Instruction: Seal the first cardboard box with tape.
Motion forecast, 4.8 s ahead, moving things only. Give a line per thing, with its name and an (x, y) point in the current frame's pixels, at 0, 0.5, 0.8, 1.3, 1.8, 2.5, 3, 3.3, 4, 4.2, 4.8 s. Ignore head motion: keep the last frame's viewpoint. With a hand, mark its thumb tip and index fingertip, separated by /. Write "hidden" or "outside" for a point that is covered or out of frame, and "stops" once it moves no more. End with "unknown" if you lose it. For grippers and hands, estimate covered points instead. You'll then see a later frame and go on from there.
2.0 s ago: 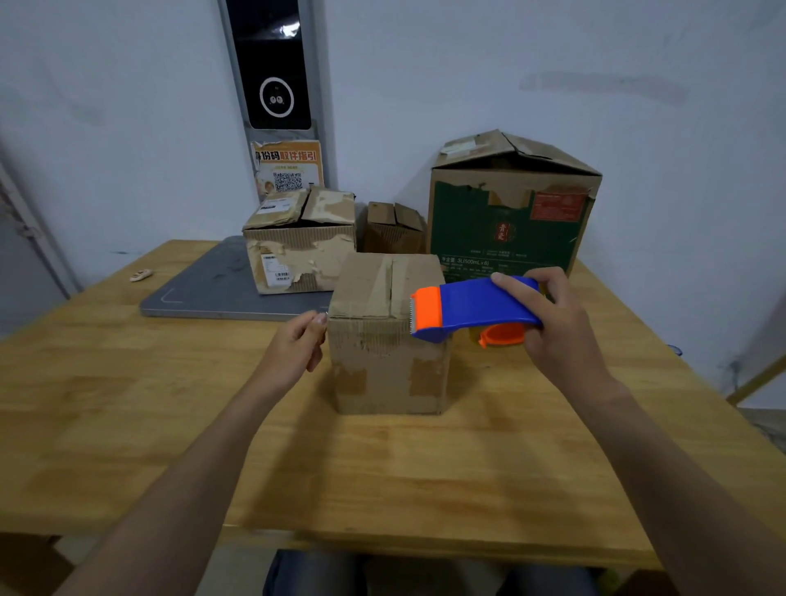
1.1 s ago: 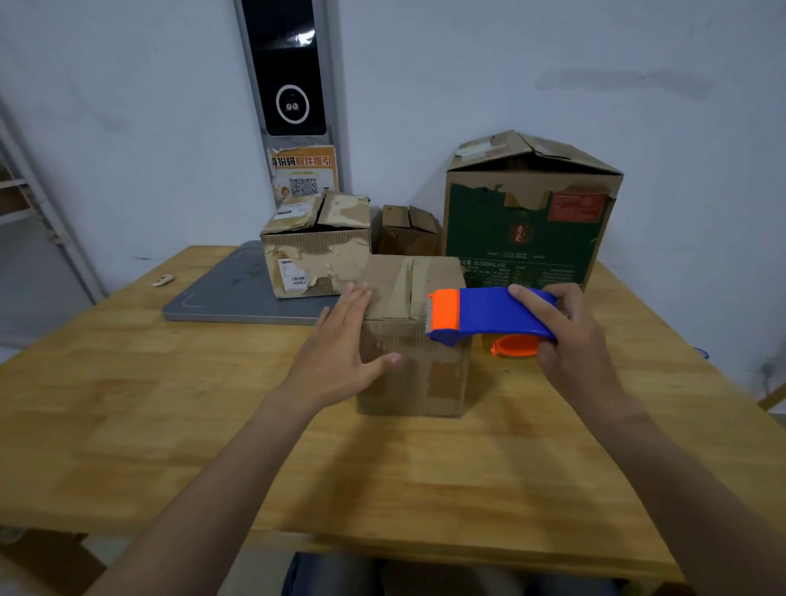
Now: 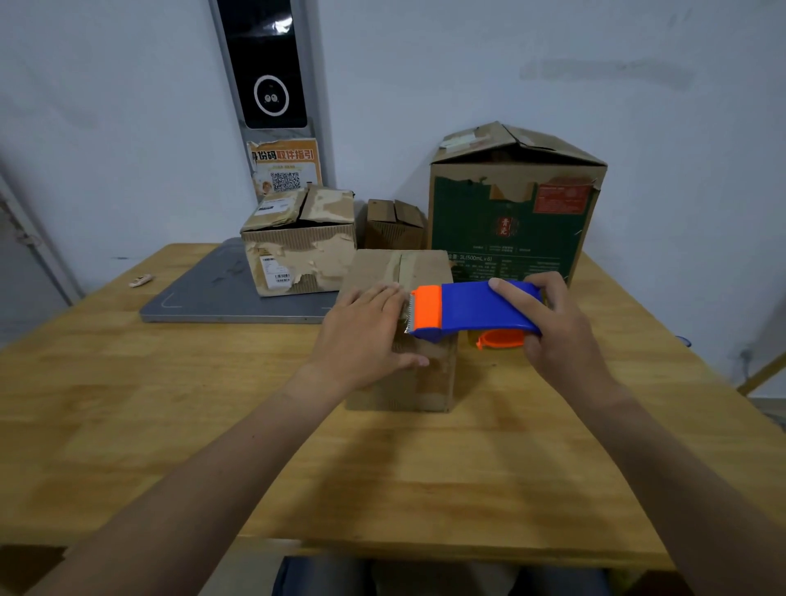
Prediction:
small plain brown cardboard box: (399, 332) (399, 332) (401, 332) (363, 336) (364, 334) (366, 337) (368, 337) (367, 334) stops
blue and orange tape dispenser: (480, 311) (508, 307) (529, 315) (484, 326) (496, 317) (523, 323) (522, 335) (527, 358) (510, 369) stops
left hand: (432, 355)/(404, 282) (431, 351)/(400, 286) (432, 352)/(399, 284) (414, 367)/(386, 282) (436, 365)/(410, 287) (426, 360)/(408, 285) (422, 358)/(412, 284) (420, 356)/(411, 282) (397, 326)/(398, 273) (337, 298)/(349, 281) (343, 321)/(361, 295)
right hand: (519, 325)/(499, 275) (547, 319)/(523, 267) (572, 327)/(545, 278) (521, 338)/(501, 291) (530, 328)/(512, 282) (560, 335)/(540, 288) (556, 320)/(515, 287) (553, 336)/(506, 321) (494, 312)/(482, 303) (401, 295)/(396, 288) (381, 322)/(371, 294)

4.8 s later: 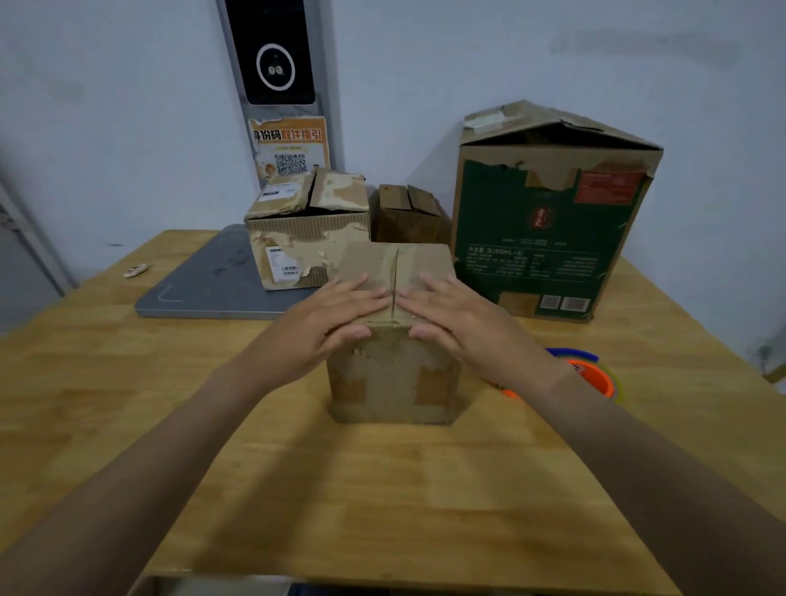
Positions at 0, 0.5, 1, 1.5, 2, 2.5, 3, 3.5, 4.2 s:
left hand: (369, 327)/(387, 296) (368, 317)/(357, 286) (365, 310)/(360, 265) (344, 327)/(366, 297) (340, 344)/(359, 302) (424, 338)/(426, 294) (433, 340)/(421, 300) (428, 324)/(422, 275) (492, 305)/(438, 287)
right hand: (413, 329)/(399, 295) (445, 318)/(469, 277) (459, 302)/(468, 259) (416, 314)/(399, 286) (415, 314)/(399, 288) (469, 301)/(448, 281) (456, 341)/(435, 289) (450, 337)/(434, 296) (421, 260)/(415, 242)

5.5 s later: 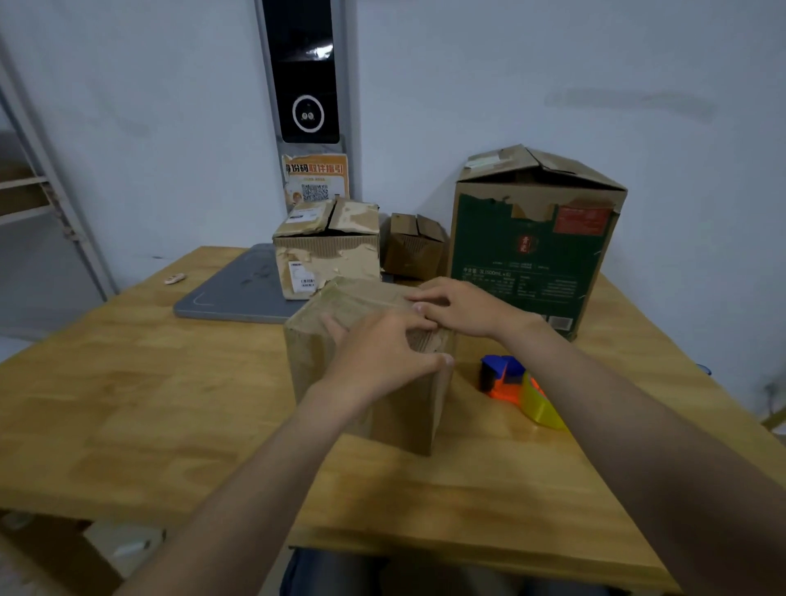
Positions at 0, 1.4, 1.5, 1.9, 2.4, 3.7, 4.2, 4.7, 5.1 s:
small plain brown cardboard box: (371, 362) (451, 338) stops
blue and orange tape dispenser: (526, 388) (560, 352) (563, 321) (526, 251) (508, 239) (565, 308) (556, 320) (548, 322) (546, 325)
left hand: (459, 353)/(439, 320) (452, 339)/(475, 305) (460, 338)/(481, 305) (439, 212)/(450, 257) (427, 212)/(439, 233) (367, 291)/(357, 323) (366, 304)/(360, 336) (379, 310)/(392, 324) (392, 303)/(387, 286)
right hand: (409, 306)/(403, 299) (581, 356)/(590, 343) (596, 335)/(596, 309) (564, 258)/(545, 208) (541, 248)/(526, 198) (618, 320)/(598, 264) (594, 333)/(590, 280) (590, 333)/(577, 286) (589, 336)/(576, 289)

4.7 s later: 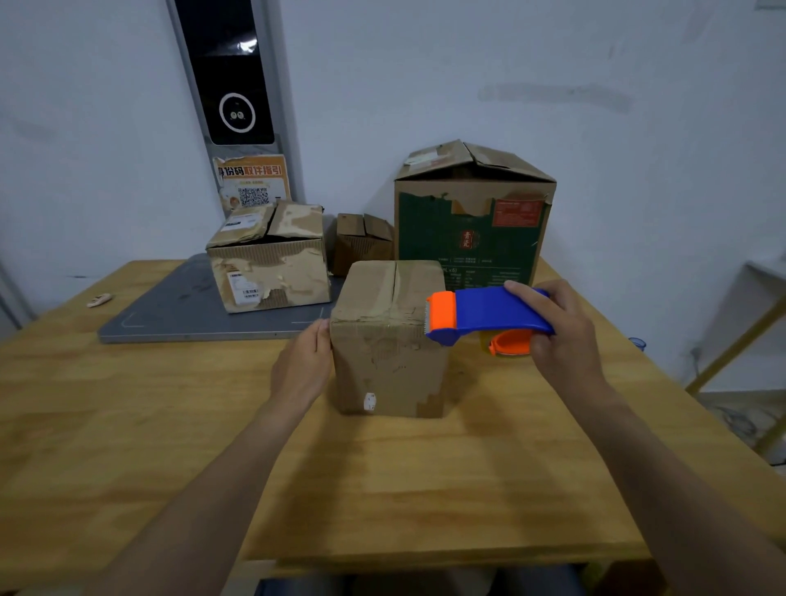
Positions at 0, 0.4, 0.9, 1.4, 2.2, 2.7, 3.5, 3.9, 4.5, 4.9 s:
small plain brown cardboard box: (389, 338) (389, 338) (389, 338) (389, 338) (408, 331) (384, 332) stops
blue and orange tape dispenser: (491, 317) (491, 320) (495, 319) (493, 316) (536, 319) (494, 331) (507, 314) (525, 322) (537, 366) (528, 386)
left hand: (322, 319)/(338, 332) (333, 312)/(328, 293) (421, 357)/(381, 289) (443, 353)/(411, 285) (430, 349)/(404, 291) (397, 355)/(387, 291) (418, 359)/(423, 295) (419, 357)/(423, 292) (418, 357)/(420, 294) (434, 349)/(431, 287)
right hand: (531, 325)/(514, 280) (530, 327)/(513, 283) (533, 329)/(517, 284) (528, 329)/(515, 283) (572, 329)/(551, 284) (519, 344)/(509, 300) (536, 326)/(520, 279) (562, 329)/(532, 283) (572, 355)/(546, 339) (548, 375)/(551, 361)

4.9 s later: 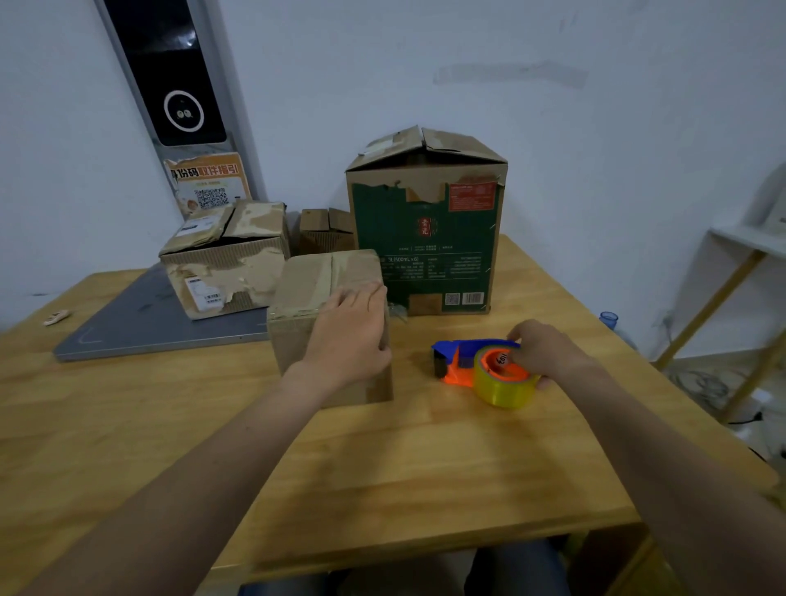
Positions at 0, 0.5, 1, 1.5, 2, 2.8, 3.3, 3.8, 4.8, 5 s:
blue and orange tape dispenser: (488, 370) (461, 367) stops
left hand: (392, 341)/(385, 279) (309, 291)/(302, 271) (287, 297)/(288, 279) (267, 298)/(278, 293) (318, 307)/(329, 281) (277, 322)/(292, 288) (273, 336)/(290, 296) (329, 319)/(335, 282) stops
right hand: (510, 357)/(514, 343) (347, 281)/(351, 295) (357, 289)/(362, 274) (371, 285)/(382, 269) (311, 292)/(311, 267) (348, 316)/(335, 290) (348, 315)/(335, 291) (359, 297)/(342, 282) (369, 325)/(356, 295) (367, 324)/(355, 292)

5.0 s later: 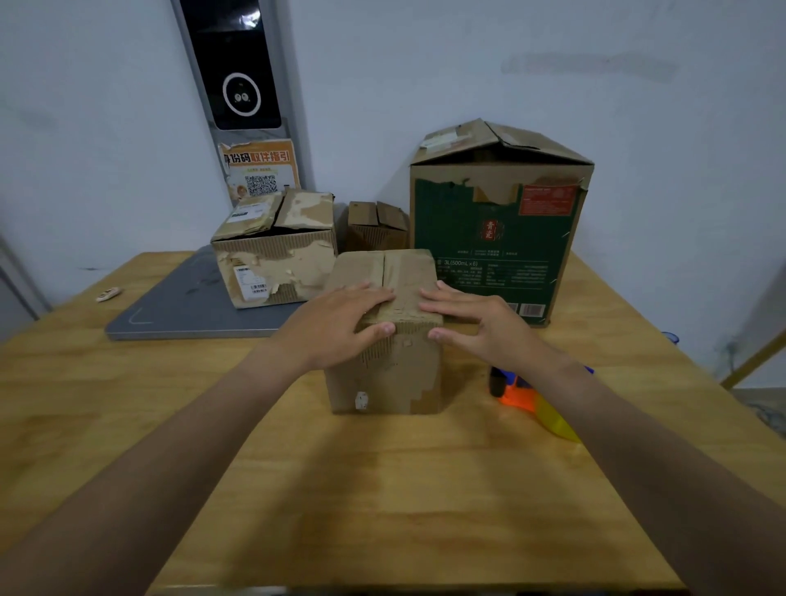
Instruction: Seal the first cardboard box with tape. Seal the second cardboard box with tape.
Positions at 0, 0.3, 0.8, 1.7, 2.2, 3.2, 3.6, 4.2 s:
small plain brown cardboard box: (383, 332) (382, 334) (357, 339) (169, 133) (171, 238) stops
torn cardboard box with white shipping labels: (275, 247) (275, 247) (275, 247) (275, 247) (275, 247) (280, 230) (282, 250) (305, 364)
left hand: (394, 323)/(394, 288) (383, 327)/(350, 274) (346, 331)/(320, 291) (147, 145)/(113, 100) (137, 243)/(127, 212) (250, 222)/(239, 224) (249, 240)/(236, 243) (255, 346)/(249, 363)
right hand: (431, 336)/(419, 298) (413, 339)/(421, 279) (370, 335)/(382, 298) (167, 144)/(195, 115) (161, 240)/(192, 227) (296, 220)/(316, 215) (300, 236)/(325, 231) (336, 338)/(359, 331)

